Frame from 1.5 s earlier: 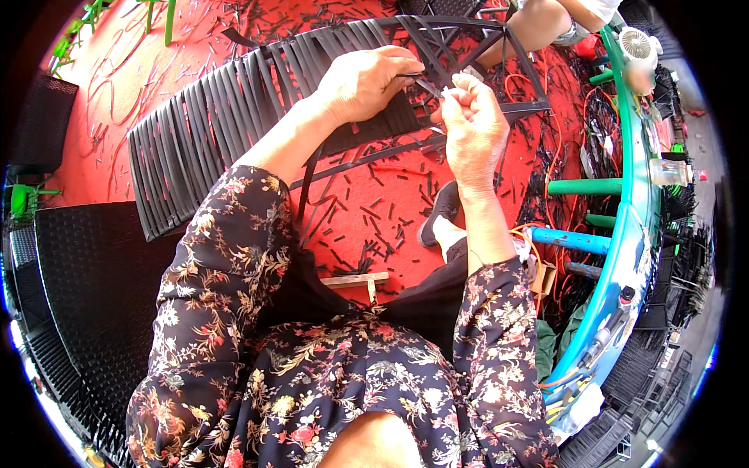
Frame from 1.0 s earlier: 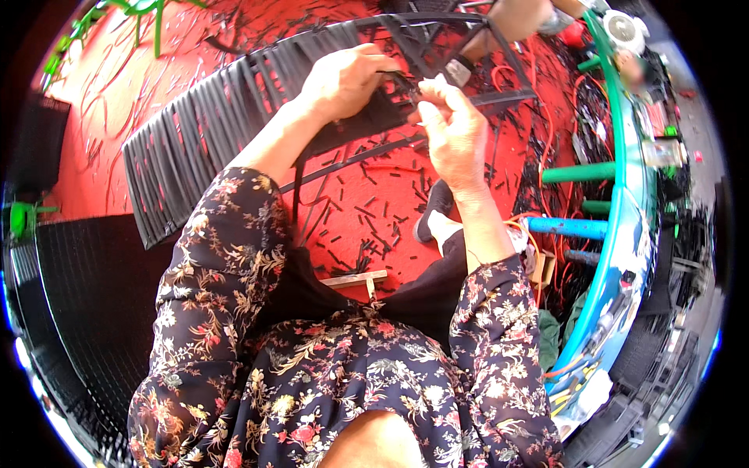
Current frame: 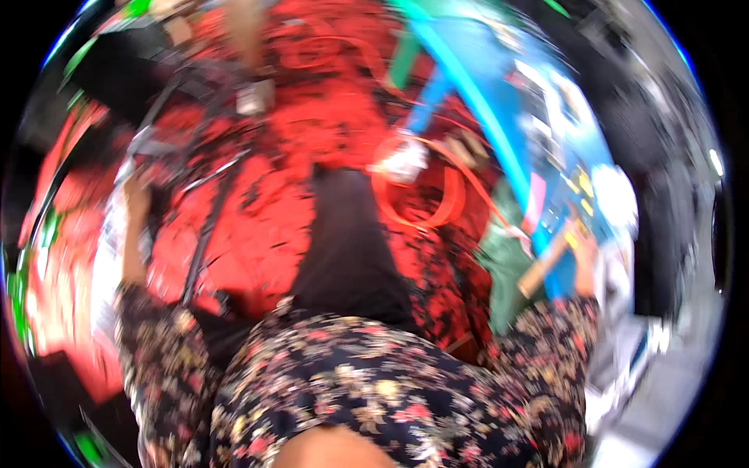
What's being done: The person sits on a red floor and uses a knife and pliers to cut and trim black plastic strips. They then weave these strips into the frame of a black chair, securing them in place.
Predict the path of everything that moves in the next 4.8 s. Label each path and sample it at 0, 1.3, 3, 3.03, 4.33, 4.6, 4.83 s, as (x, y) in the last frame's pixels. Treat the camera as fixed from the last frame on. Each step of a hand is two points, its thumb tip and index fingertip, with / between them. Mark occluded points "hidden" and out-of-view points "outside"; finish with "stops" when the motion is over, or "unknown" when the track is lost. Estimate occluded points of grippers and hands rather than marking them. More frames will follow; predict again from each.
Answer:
yellow-handled cutting pliers: (579, 220) (153, 177) (146, 181) (146, 181) (272, 146) (260, 140) (252, 137)
left hand: (142, 181)/(151, 169) (142, 164)/(150, 167) (153, 167)/(166, 173) (153, 167)/(166, 173) (229, 218)/(228, 210) (217, 181)/(200, 175) (235, 174)/(231, 182)
right hand: (569, 228)/(588, 236) (180, 176)/(176, 153) (179, 174)/(171, 153) (178, 174)/(171, 153) (287, 134)/(282, 140) (279, 129)/(273, 136) (271, 129)/(265, 137)

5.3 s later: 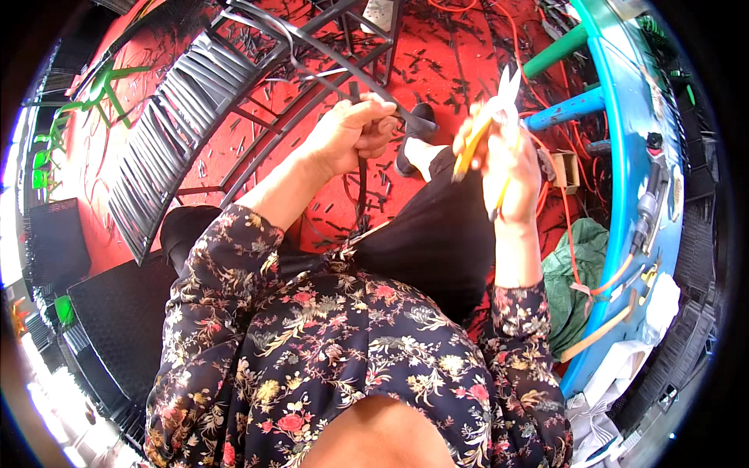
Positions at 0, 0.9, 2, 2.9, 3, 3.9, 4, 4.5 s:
yellow-handled cutting pliers: (491, 129) (430, 166) (462, 132) (454, 182) (482, 179) (576, 167) (585, 174) (631, 186)
black plastic strip: (374, 88) hidden (393, 89) (379, 97) (369, 96) (333, 127) (330, 121) (334, 126)
left hand: (390, 102)/(379, 119) (346, 80)/(324, 90) (368, 61)/(374, 73) (396, 98)/(402, 106) (387, 101)/(394, 108) (353, 147)/(352, 146) stops
right hand: (499, 134)/(477, 112) (433, 173)/(418, 150) (459, 147)/(450, 110) (431, 196)/(445, 159) (469, 187)/(474, 153) (609, 183)/(579, 128) (620, 189)/(598, 138) (662, 192)/(648, 170)

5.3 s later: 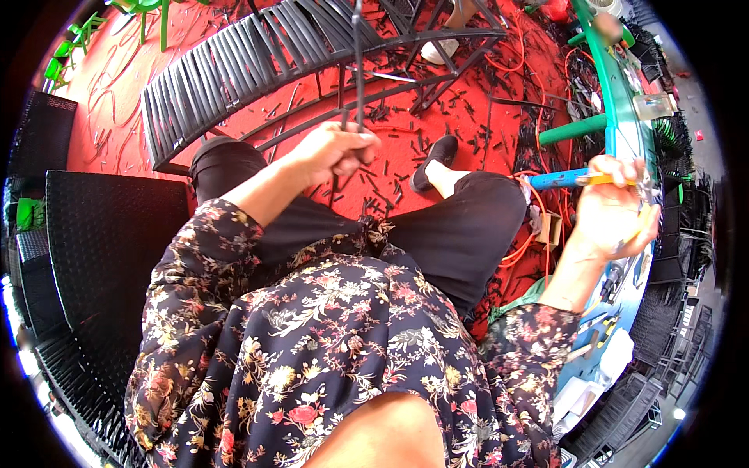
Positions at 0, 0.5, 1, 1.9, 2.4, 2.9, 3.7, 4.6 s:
yellow-handled cutting pliers: (617, 185) (535, 225) (522, 225) (536, 241) (404, 131) (534, 113) (562, 2) (480, 283)
black plastic strip: (359, 117) (362, 116) (393, 155) (361, 99) (371, 132) (390, 171) (388, 167) (389, 144)
left hand: (366, 137)/(371, 144) (372, 120)/(389, 121) (398, 154)/(405, 178) (360, 122)/(344, 138) (384, 170)/(360, 170) (381, 172)/(361, 175) (403, 176)/(382, 179) (396, 96)/(373, 105)
right hand: (659, 218)/(639, 163) (568, 236)/(544, 196) (554, 239)/(531, 184) (544, 226)/(540, 200) (411, 128)/(381, 107) (551, 87)/(533, 77) (622, 26)/outside (465, 310)/(456, 257)

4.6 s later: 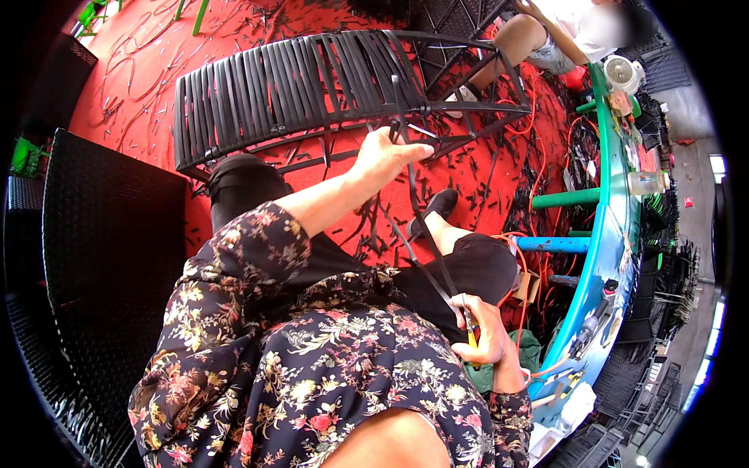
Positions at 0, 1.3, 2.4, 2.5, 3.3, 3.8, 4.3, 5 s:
yellow-handled cutting pliers: (469, 325) (476, 264) (469, 310) (489, 301) (444, 292) (439, 298) (436, 306) (476, 262)
black plastic strip: (413, 193) (435, 221) (418, 205) (417, 207) (425, 274) (419, 279) (422, 273) (429, 260)
left hand: (427, 152)/(405, 155) (438, 242)/(435, 261) (419, 228)/(420, 235) (419, 229)/(421, 236) (426, 297)/(424, 298) (414, 303)/(408, 303) (422, 290)/(420, 286) (424, 289)/(419, 297)
right hand: (453, 347)/(452, 300) (462, 278)/(468, 226) (476, 335)/(450, 293) (480, 324)/(474, 281) (436, 322)/(419, 291) (430, 326)/(416, 294) (420, 328)/(424, 292) (446, 268)/(469, 245)

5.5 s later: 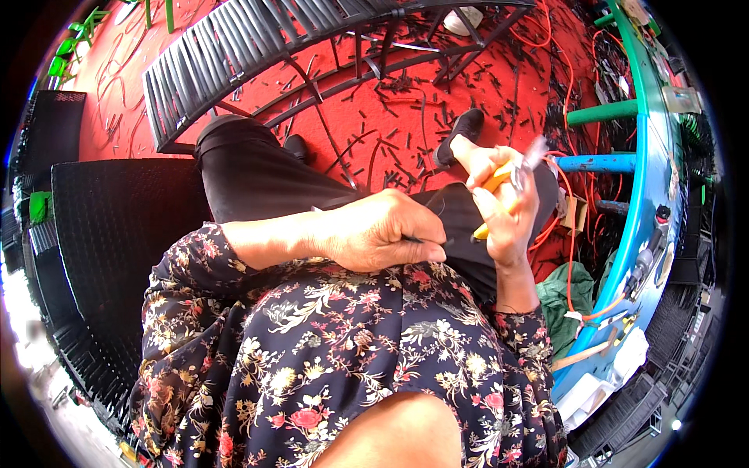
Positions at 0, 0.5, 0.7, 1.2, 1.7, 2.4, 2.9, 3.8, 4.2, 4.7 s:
yellow-handled cutting pliers: (509, 179) (442, 176) (505, 180) (577, 212) (458, 62) (470, 80) (540, 227) (407, 249) (442, 255) (410, 247)
black plastic strip: (421, 240) (405, 186) (336, 154) (261, 123) (312, 120) (322, 177) (382, 87) (366, 64) (341, 65) (411, 111)
black plastic strip: hidden hidden hidden hidden (420, 46) (432, 68) (439, 59) (400, 131) (389, 145) (417, 153)
left hand: (437, 264)/(429, 253) (389, 264)/(394, 259) (304, 177)/(323, 202) (283, 113)/(285, 129) (330, 146)/(329, 152) (342, 182)/(346, 188) (428, 101)/(430, 114) (403, 78)/(414, 83) (373, 51)/(390, 67) (439, 128)/(438, 141)
right hand: (473, 187)/(489, 153) (454, 189)/(460, 167) (509, 192)/(516, 161) (563, 210)/(576, 188) (442, 73)/(455, 59) (456, 86)/(475, 71) (502, 251)/(522, 180) (413, 254)/(387, 210) (434, 270)/(420, 226) (407, 256)/(386, 213)

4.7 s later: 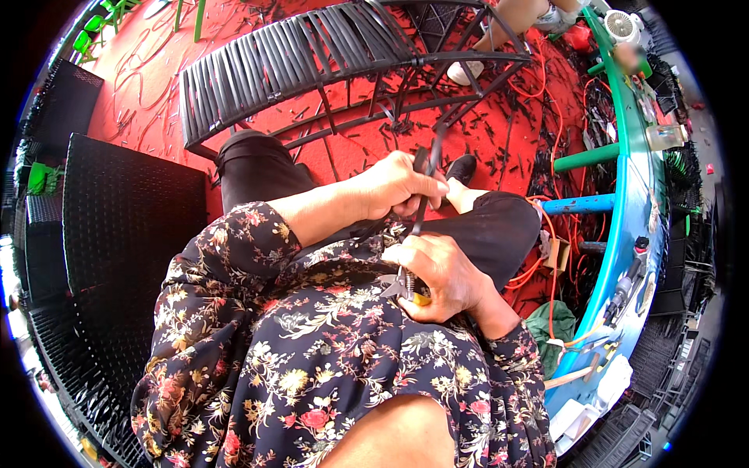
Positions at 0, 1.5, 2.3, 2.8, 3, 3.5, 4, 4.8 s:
yellow-handled cutting pliers: (410, 289) (466, 245) (469, 253) (450, 220) (427, 254) (568, 147) (534, 90) (592, 241)
black plastic strip: (419, 161) (422, 216) (421, 231) (339, 180) (225, 119) (316, 171) (317, 216) (394, 252)
black plastic strip: (424, 205) (454, 159) (445, 189) (394, 164) (294, 118) (371, 157) (357, 178) (417, 221)
black plastic strip: hidden hidden hidden hidden hidden hidden (517, 124) (591, 187)
left hand: (443, 181)/(441, 192) (432, 221)/(440, 210) (429, 245)/(429, 233) (375, 185)/(370, 221) (252, 108)/(262, 148) (348, 178)/(338, 203) (340, 223)/(336, 242) (409, 283)/(399, 276)
right hand: (405, 297)/(390, 257) (452, 263)/(470, 215) (451, 267)/(462, 232) (439, 233)/(434, 186) (422, 278)/(392, 246) (582, 142)/(563, 118) (534, 69)/(521, 65) (592, 226)/(606, 213)

